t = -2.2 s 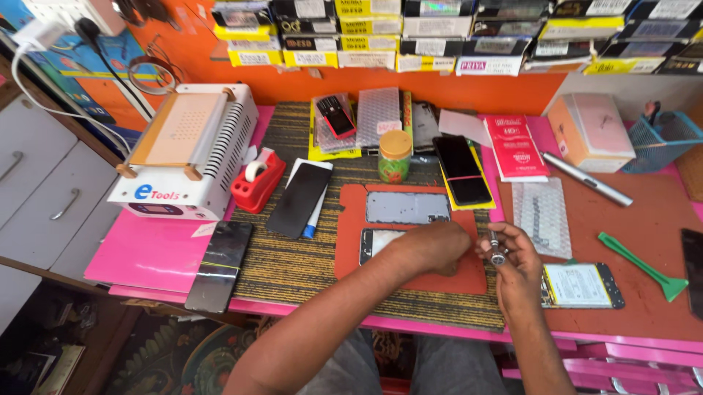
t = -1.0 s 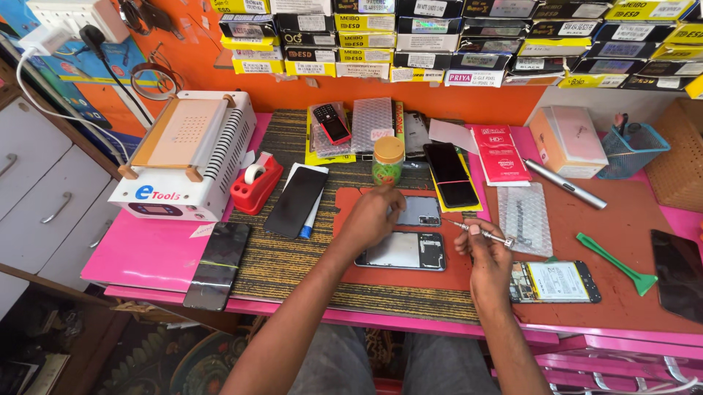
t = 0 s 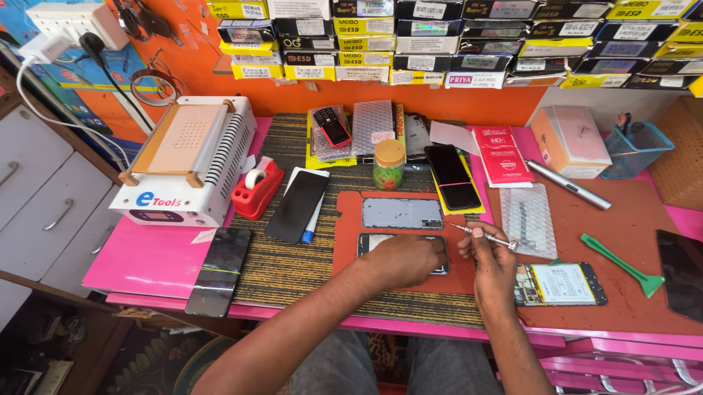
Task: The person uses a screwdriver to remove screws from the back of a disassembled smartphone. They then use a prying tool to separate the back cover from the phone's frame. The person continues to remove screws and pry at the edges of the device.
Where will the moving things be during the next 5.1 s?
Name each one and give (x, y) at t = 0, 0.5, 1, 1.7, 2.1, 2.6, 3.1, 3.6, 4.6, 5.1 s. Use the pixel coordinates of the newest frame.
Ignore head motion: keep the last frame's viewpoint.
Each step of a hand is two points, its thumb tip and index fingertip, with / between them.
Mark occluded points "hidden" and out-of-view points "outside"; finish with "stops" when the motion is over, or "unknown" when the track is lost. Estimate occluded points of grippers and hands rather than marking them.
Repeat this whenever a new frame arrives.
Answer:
left hand: (427, 267)/(436, 262) (422, 269)/(430, 264) (419, 270)/(424, 262) (421, 268)/(419, 268) (423, 268)/(421, 268) (418, 272)/(423, 265) (420, 270)/(426, 264) (417, 271)/(424, 263) (427, 267)/(433, 266) (412, 237)/(417, 226)

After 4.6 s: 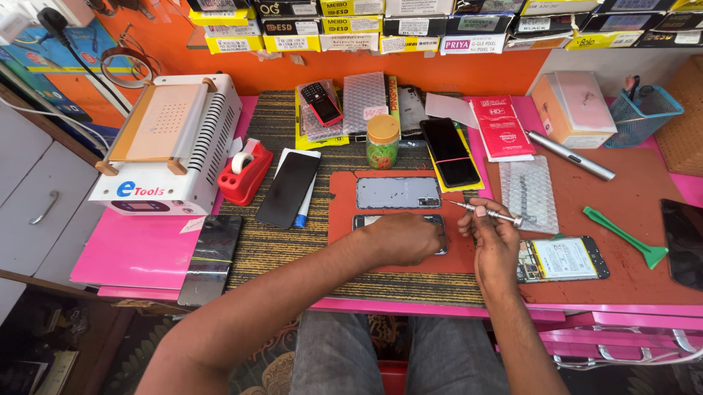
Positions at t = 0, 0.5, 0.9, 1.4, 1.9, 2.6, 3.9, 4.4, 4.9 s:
opened smartphone with silver inner plate: (399, 234) (399, 234) (399, 234) (399, 234) (401, 235) (395, 218) (408, 216) (449, 261) (407, 214)
left hand: (425, 248)/(431, 247) (409, 217)/(414, 206) (390, 188)/(391, 182) (379, 188)/(388, 184) (404, 255)/(400, 217) (404, 216)/(394, 197) (395, 198)/(392, 184) (429, 253)/(437, 207) (396, 203)/(397, 183)
right hand: (479, 210)/(472, 202) (480, 210)/(473, 202) (485, 209)/(474, 209) (494, 208)/(483, 210) (503, 208)/(488, 214) (503, 203)/(487, 209) (476, 213)/(481, 203) (473, 241)/(479, 235) (478, 226)/(486, 214)

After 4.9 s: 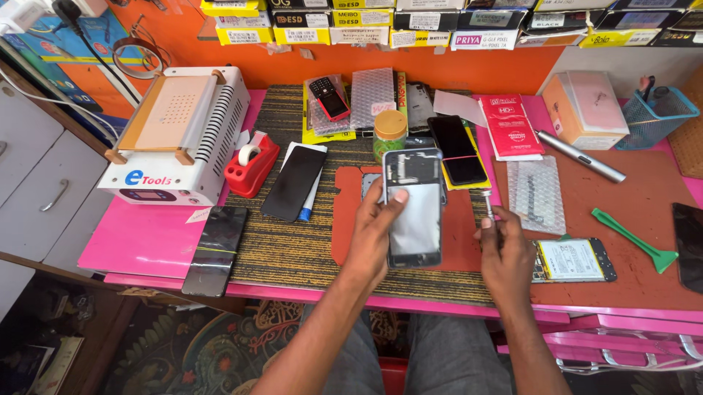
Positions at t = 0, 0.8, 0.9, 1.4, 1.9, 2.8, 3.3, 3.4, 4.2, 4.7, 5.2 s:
silver precision screwdriver: (488, 208) (516, 215) (502, 214) (488, 209) (470, 212) (460, 207) (439, 203) (437, 206) (463, 197) (459, 192) (447, 193)
opened smartphone with silver inner plate: (414, 207) (405, 221) (403, 220) (404, 222) stops
left hand: (403, 196)/(405, 175) (379, 234)/(375, 192) (378, 232)/(382, 195) (401, 254)/(388, 200) (403, 252)/(391, 198) (403, 258)/(395, 211) (416, 253)/(405, 208) (418, 253)/(407, 208) (437, 250)/(424, 208) (436, 249)/(421, 209) (429, 232)/(423, 206)
right hand: (485, 222)/(493, 210) (504, 213)/(548, 197) (491, 212)/(533, 198) (477, 210)/(514, 195) (461, 215)/(491, 202) (460, 210)/(480, 183) (452, 202)/(444, 178) (449, 203)/(441, 178) (455, 208)/(478, 171) (449, 198)/(472, 167) (443, 201)/(454, 167)

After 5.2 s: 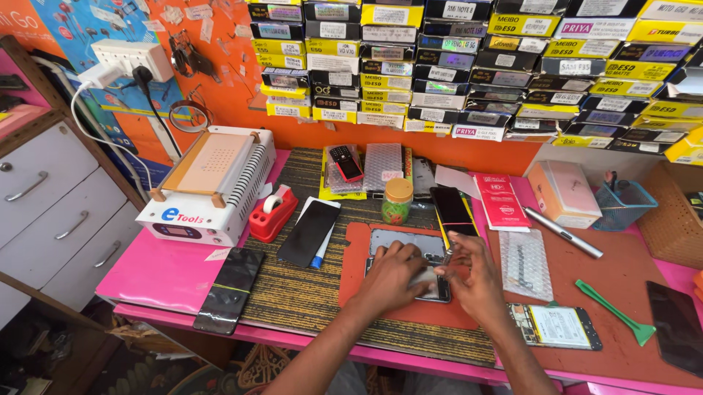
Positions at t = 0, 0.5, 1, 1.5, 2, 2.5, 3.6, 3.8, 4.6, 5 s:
silver precision screwdriver: (448, 257) (452, 246) (454, 257) (457, 268) (458, 259) (474, 264) (468, 263) stops
left hand: (431, 291)/(426, 267) (452, 266)/(444, 251) (458, 271)/(455, 260) (436, 280)/(448, 268) (434, 284)/(441, 280) (439, 290)/(437, 282) (438, 290)/(438, 281) (438, 288)/(442, 275) (438, 285)/(440, 278) (439, 280)/(440, 276)
right hand: (445, 264)/(454, 234) (460, 253)/(457, 231) (466, 254)/(458, 236) (470, 258)/(476, 243) (454, 264)/(468, 240) (465, 266)/(493, 243) (461, 266)/(483, 242) (459, 264)/(474, 238) stops

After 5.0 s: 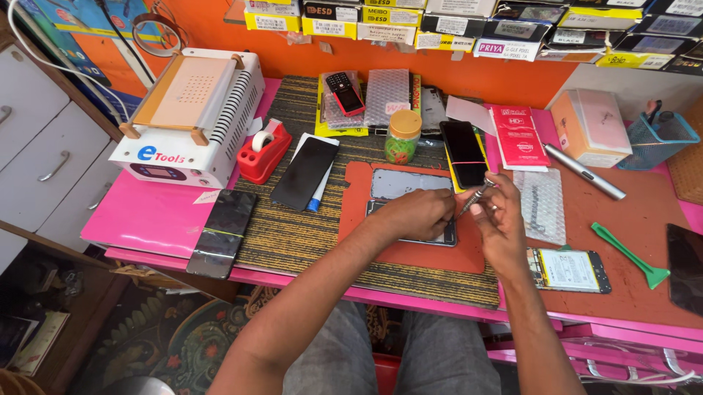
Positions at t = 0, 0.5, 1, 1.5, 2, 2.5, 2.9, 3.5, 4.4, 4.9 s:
silver precision screwdriver: (473, 199) (477, 196) (476, 196) (472, 200) (470, 200) (481, 198) (505, 209) (490, 215) (467, 208) (470, 201)
left hand: (443, 221)/(443, 217) (440, 227)/(443, 217) (439, 226)/(440, 221) (442, 224)/(438, 217) (414, 194)/(423, 186) (444, 223)/(449, 217) (450, 223)/(448, 215) (411, 189)/(412, 177) (480, 207)/(486, 201) (482, 217)/(480, 193)
right hand: (469, 207)/(489, 175) (462, 203)/(488, 174) (465, 203)/(494, 172) (464, 206)/(488, 176) (466, 206)/(479, 177) (472, 208)/(499, 178) (491, 212)/(535, 191) (477, 220)/(511, 197) (490, 231)/(481, 184) (508, 205)/(478, 178)

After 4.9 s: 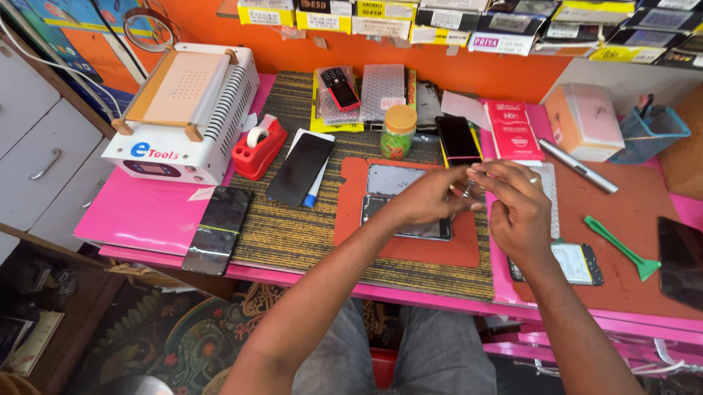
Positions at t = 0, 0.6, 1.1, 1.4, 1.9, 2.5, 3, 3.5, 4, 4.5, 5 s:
silver precision screwdriver: (465, 193) (461, 196) (460, 204) (460, 199) (495, 207) (485, 211) (473, 216) (452, 218) (447, 210) stops
left hand: (477, 209)/(475, 185) (470, 214)/(472, 200) (440, 202)/(448, 199) (428, 214)/(435, 208) (443, 229)/(440, 220) (403, 175)/(404, 161) (400, 174)/(399, 167) (423, 197)/(432, 185) (463, 225)/(462, 211) (454, 226)/(454, 206) (459, 227)/(454, 209)
right hand: (502, 197)/(472, 170) (488, 200)/(464, 173) (493, 205)/(474, 173) (455, 208)/(467, 173) (480, 214)/(525, 189) (467, 220)/(511, 194) (460, 223)/(495, 197) (444, 224)/(459, 201) (478, 233)/(450, 190) (481, 233)/(459, 187) (474, 233)/(458, 187)

